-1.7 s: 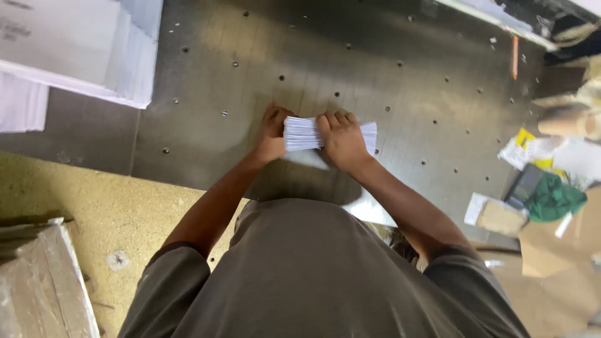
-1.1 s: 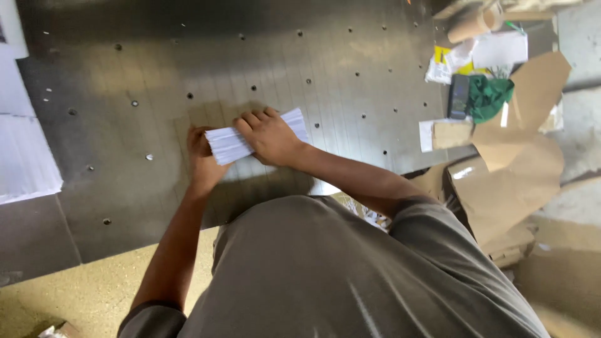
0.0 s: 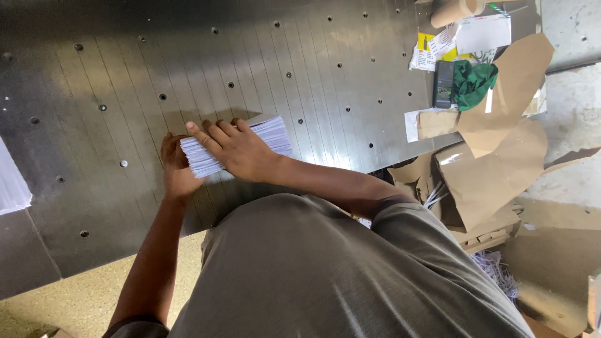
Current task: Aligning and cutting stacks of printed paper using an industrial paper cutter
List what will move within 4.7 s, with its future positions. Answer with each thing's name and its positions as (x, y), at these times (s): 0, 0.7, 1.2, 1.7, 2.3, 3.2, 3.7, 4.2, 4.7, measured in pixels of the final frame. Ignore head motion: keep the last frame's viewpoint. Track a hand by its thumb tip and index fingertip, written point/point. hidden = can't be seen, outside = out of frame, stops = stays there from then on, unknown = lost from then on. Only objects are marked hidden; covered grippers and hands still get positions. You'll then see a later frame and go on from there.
stack of white printed sheets: (237, 146) (237, 147) (248, 153) (254, 151) (248, 146) (247, 151) (248, 148) (251, 151) (254, 149)
left hand: (212, 154)/(197, 144) (213, 153)/(195, 143) (226, 162)/(202, 142) (221, 164)/(194, 147) (233, 162)/(212, 141) (231, 168)/(188, 139) (219, 169)/(193, 148) (265, 182)/(191, 129) (245, 173)/(196, 129)
right hand: (215, 157)/(192, 128) (221, 154)/(205, 131) (227, 159)/(220, 148) (246, 167)/(228, 147) (256, 158)/(260, 127) (260, 167)/(266, 100) (260, 167)/(272, 106) (261, 168)/(264, 123) (266, 169)/(274, 99)

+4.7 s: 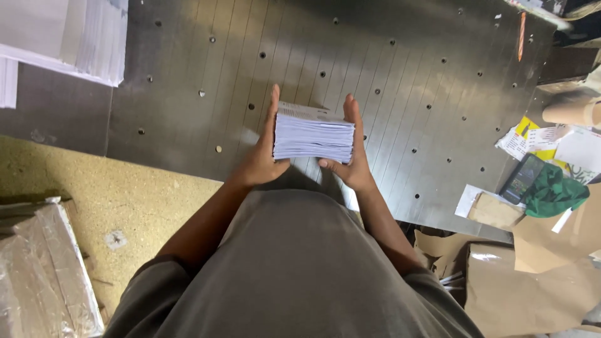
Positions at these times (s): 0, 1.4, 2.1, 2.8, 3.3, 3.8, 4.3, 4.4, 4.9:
stack of white printed sheets: (314, 134) (321, 116) (330, 136) (339, 150) (378, 83) (339, 112) (357, 120) (341, 151) (377, 79)
left hand: (293, 152)/(277, 90) (310, 125)/(289, 81) (317, 140)/(316, 121) (325, 160)/(310, 108) (353, 122)/(335, 59) (326, 134)/(311, 89) (329, 152)/(313, 97) (319, 163)/(309, 112) (347, 108)/(334, 52)
right hand: (313, 158)/(356, 100) (327, 120)/(335, 106) (332, 144)/(351, 120) (345, 161)/(386, 119) (380, 126)/(396, 107) (336, 125)/(351, 112) (347, 155)/(378, 121) (342, 165)/(384, 121) (369, 104)/(382, 90)

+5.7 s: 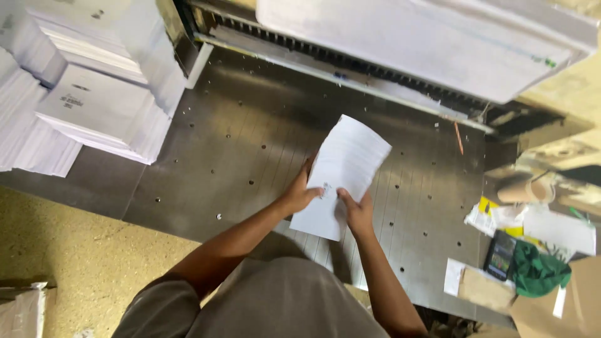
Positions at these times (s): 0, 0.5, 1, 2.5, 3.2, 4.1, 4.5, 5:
stack of white printed sheets: (340, 176) (325, 211) (324, 213) (258, 191) (273, 188) (265, 197) (276, 203) (274, 199)
left hand: (326, 190)/(316, 152) (305, 222)/(303, 179) (305, 224)/(303, 177) (248, 201)/(239, 179) (249, 197)/(253, 176) (244, 181)/(236, 197) (255, 209)/(252, 210) (244, 221)/(257, 191)
right hand: (337, 183)/(344, 179) (325, 223)/(342, 204) (321, 226)/(340, 207) (267, 205)/(272, 177) (264, 202)/(261, 177) (275, 206)/(266, 194) (274, 211)/(272, 198) (278, 195)/(292, 179)

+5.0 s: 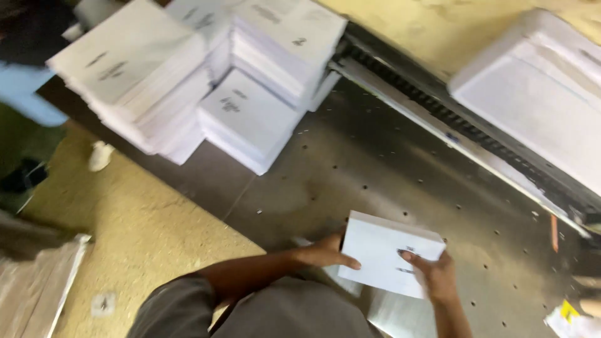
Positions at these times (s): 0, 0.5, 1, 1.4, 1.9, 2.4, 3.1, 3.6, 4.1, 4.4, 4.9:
stack of white printed sheets: (392, 255) (377, 233) (419, 158) (416, 121) (415, 123) (415, 123) (427, 129) (412, 126) (417, 124) (414, 122) (412, 120)
left hand: (358, 268)/(365, 236) (350, 235)/(335, 231) (388, 159)/(383, 156) (400, 114)/(386, 116) (400, 114)/(384, 116) (400, 117)/(389, 126) (420, 125)/(395, 125) (402, 129)/(388, 124) (403, 135)/(385, 138) (400, 127)/(390, 131) (405, 117)/(393, 120)
right hand: (402, 255)/(414, 240) (390, 235)/(388, 237) (423, 184)/(422, 181) (431, 138)/(428, 141) (435, 141)/(429, 139) (432, 138)/(428, 140) (412, 145)/(417, 143) (410, 147)/(406, 150) (411, 146)/(401, 152) (411, 140)/(403, 143) (412, 132)/(403, 135)

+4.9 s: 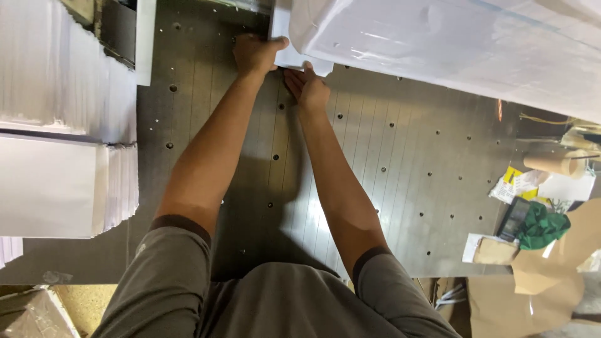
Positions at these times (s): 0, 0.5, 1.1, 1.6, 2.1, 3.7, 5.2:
stack of white printed sheets: (299, 45) (299, 45) (303, 40) (302, 52) (307, 45) (312, 32) (312, 32)
left hand: (289, 38)/(277, 46) (293, 56)/(271, 46) (280, 69)/(270, 35) (281, 69)/(270, 32) (283, 66)/(271, 43) (211, 264)/(212, 273) (174, 238)/(173, 251)
right hand: (308, 61)/(300, 65) (319, 84)/(323, 87) (318, 70)/(327, 52) (320, 69)/(333, 57) (327, 71)/(340, 60) (468, 267)/(445, 272) (303, 117)/(302, 111)

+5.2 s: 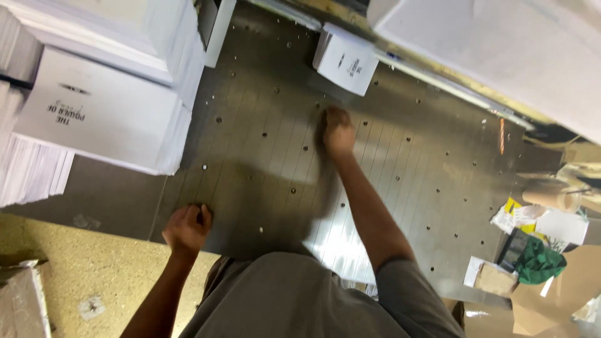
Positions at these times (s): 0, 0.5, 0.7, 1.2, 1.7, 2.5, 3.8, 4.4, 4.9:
stack of white printed sheets: (347, 59) (347, 59) (348, 55) (239, 187) (233, 264) (254, 275) outside outside outside
left hand: (202, 208)/(199, 221) (202, 206)/(199, 219) (202, 205)/(199, 218) (214, 235)/(209, 247) (238, 263)/(226, 262) (254, 261)/(245, 261) outside outside outside
right hand: (332, 122)/(332, 117) (383, 85)/(381, 91) (360, 68)/(373, 61) (253, 170)/(248, 153) (250, 238)/(246, 215) (270, 284)/(254, 282) outside outside outside

